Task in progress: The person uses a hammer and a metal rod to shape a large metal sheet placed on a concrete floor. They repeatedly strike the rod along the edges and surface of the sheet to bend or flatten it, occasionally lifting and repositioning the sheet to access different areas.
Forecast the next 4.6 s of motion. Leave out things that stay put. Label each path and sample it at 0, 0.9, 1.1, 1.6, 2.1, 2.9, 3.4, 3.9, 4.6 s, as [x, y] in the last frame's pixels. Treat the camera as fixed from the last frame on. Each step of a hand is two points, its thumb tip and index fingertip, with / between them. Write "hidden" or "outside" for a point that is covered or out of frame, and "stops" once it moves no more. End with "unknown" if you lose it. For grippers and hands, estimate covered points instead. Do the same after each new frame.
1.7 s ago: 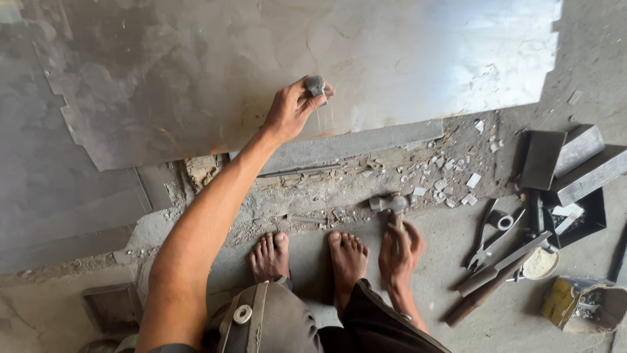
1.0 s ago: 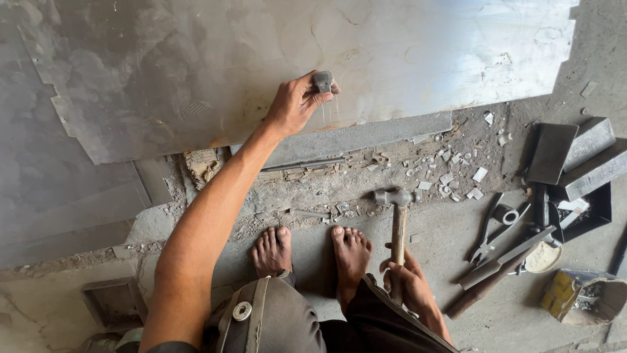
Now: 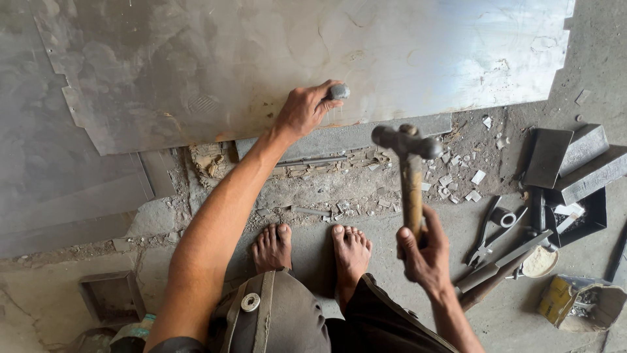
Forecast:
ball-peen hammer with wooden handle: [411, 183] [382, 222] [407, 207] [562, 308] [416, 158] [393, 138] [533, 188] [403, 140] [413, 129]
short steel chisel rod: [337, 93] [330, 83] [333, 84] [342, 93] [331, 83] [327, 84] [332, 89] [327, 86] [339, 89]
right hand: [403, 231]/[411, 207] [376, 255]/[378, 243] [397, 244]/[402, 229] [504, 295]/[470, 259] [404, 202]/[411, 186] [396, 191]/[400, 174] [464, 233]/[476, 205] [404, 197]/[411, 181] [409, 193]/[419, 172]

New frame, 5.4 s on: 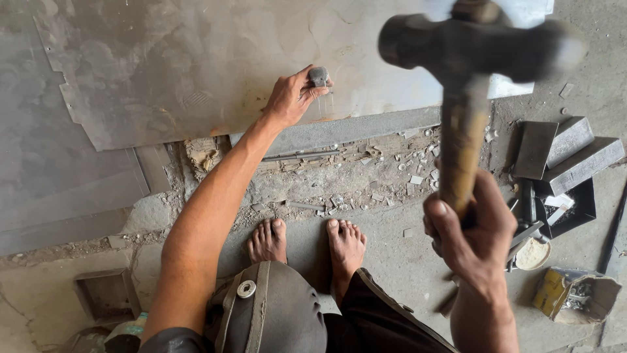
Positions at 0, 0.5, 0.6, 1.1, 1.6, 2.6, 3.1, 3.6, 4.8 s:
ball-peen hammer with wooden handle: [463, 127] [361, 115] [368, 124] [414, 144] [413, 143] [447, 148] [541, 279] [400, 141] [533, 174]
short steel chisel rod: [318, 77] [320, 83] [313, 78] [314, 82] [319, 85] [322, 82] [328, 89] [324, 84] [325, 90]
right hand: [434, 201]/[442, 170] [375, 168]/[383, 155] [373, 171]/[378, 159] [404, 189]/[408, 179] [406, 194]/[412, 181] [425, 197]/[424, 185] [478, 251]/[459, 236] [393, 192]/[394, 180] [442, 216]/[460, 183]

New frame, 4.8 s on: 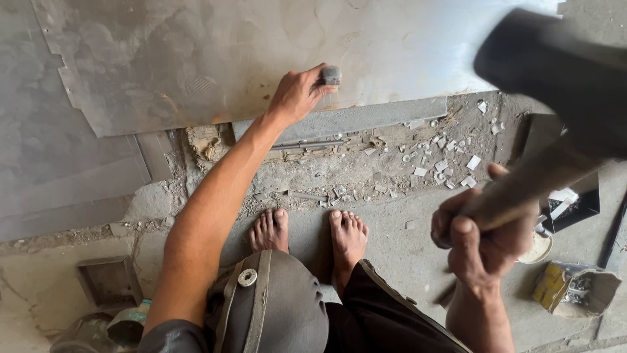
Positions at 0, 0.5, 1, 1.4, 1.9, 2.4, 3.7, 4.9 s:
ball-peen hammer with wooden handle: [549, 162] [439, 176] [432, 163] [437, 173] [428, 162] [549, 239] [541, 253] [427, 159]
short steel chisel rod: [330, 76] [281, 34] [281, 108] [305, 73] [305, 77] [323, 76] [318, 91] [320, 76]
left hand: [335, 86]/[334, 77] [289, 43]/[294, 29] [294, 121]/[288, 108] [309, 73]/[306, 66] [314, 81]/[310, 73] [333, 82]/[321, 72] [325, 94]/[322, 77] [330, 80]/[324, 69]
right hand: [451, 205]/[471, 171] [400, 203]/[407, 183] [401, 193]/[404, 185] [411, 206]/[419, 187] [411, 201]/[413, 177] [476, 221]/[457, 205] [450, 224]/[438, 203] [414, 200]/[416, 182]

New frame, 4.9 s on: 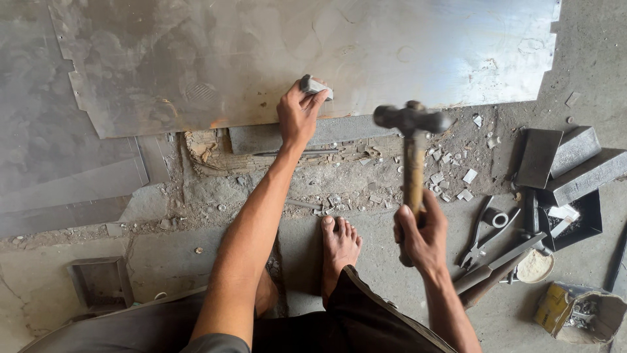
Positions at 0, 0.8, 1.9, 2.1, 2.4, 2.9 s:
ball-peen hammer with wooden handle: [413, 167] [416, 152] [370, 145] [374, 208] [376, 220] [378, 232]
short steel chisel rod: [315, 87] [315, 90] [324, 94] [283, 97] [306, 135] [287, 132]
left hand: [325, 91]/[319, 81] [322, 96]/[317, 86] [331, 102]/[328, 88] [292, 97]/[289, 90] [314, 134]/[316, 135] [303, 120]/[304, 133]
right hand: [403, 209]/[406, 192] [401, 193]/[405, 186] [381, 194]/[390, 190] [368, 232]/[370, 231] [377, 232]/[384, 228] [369, 203]/[369, 192]

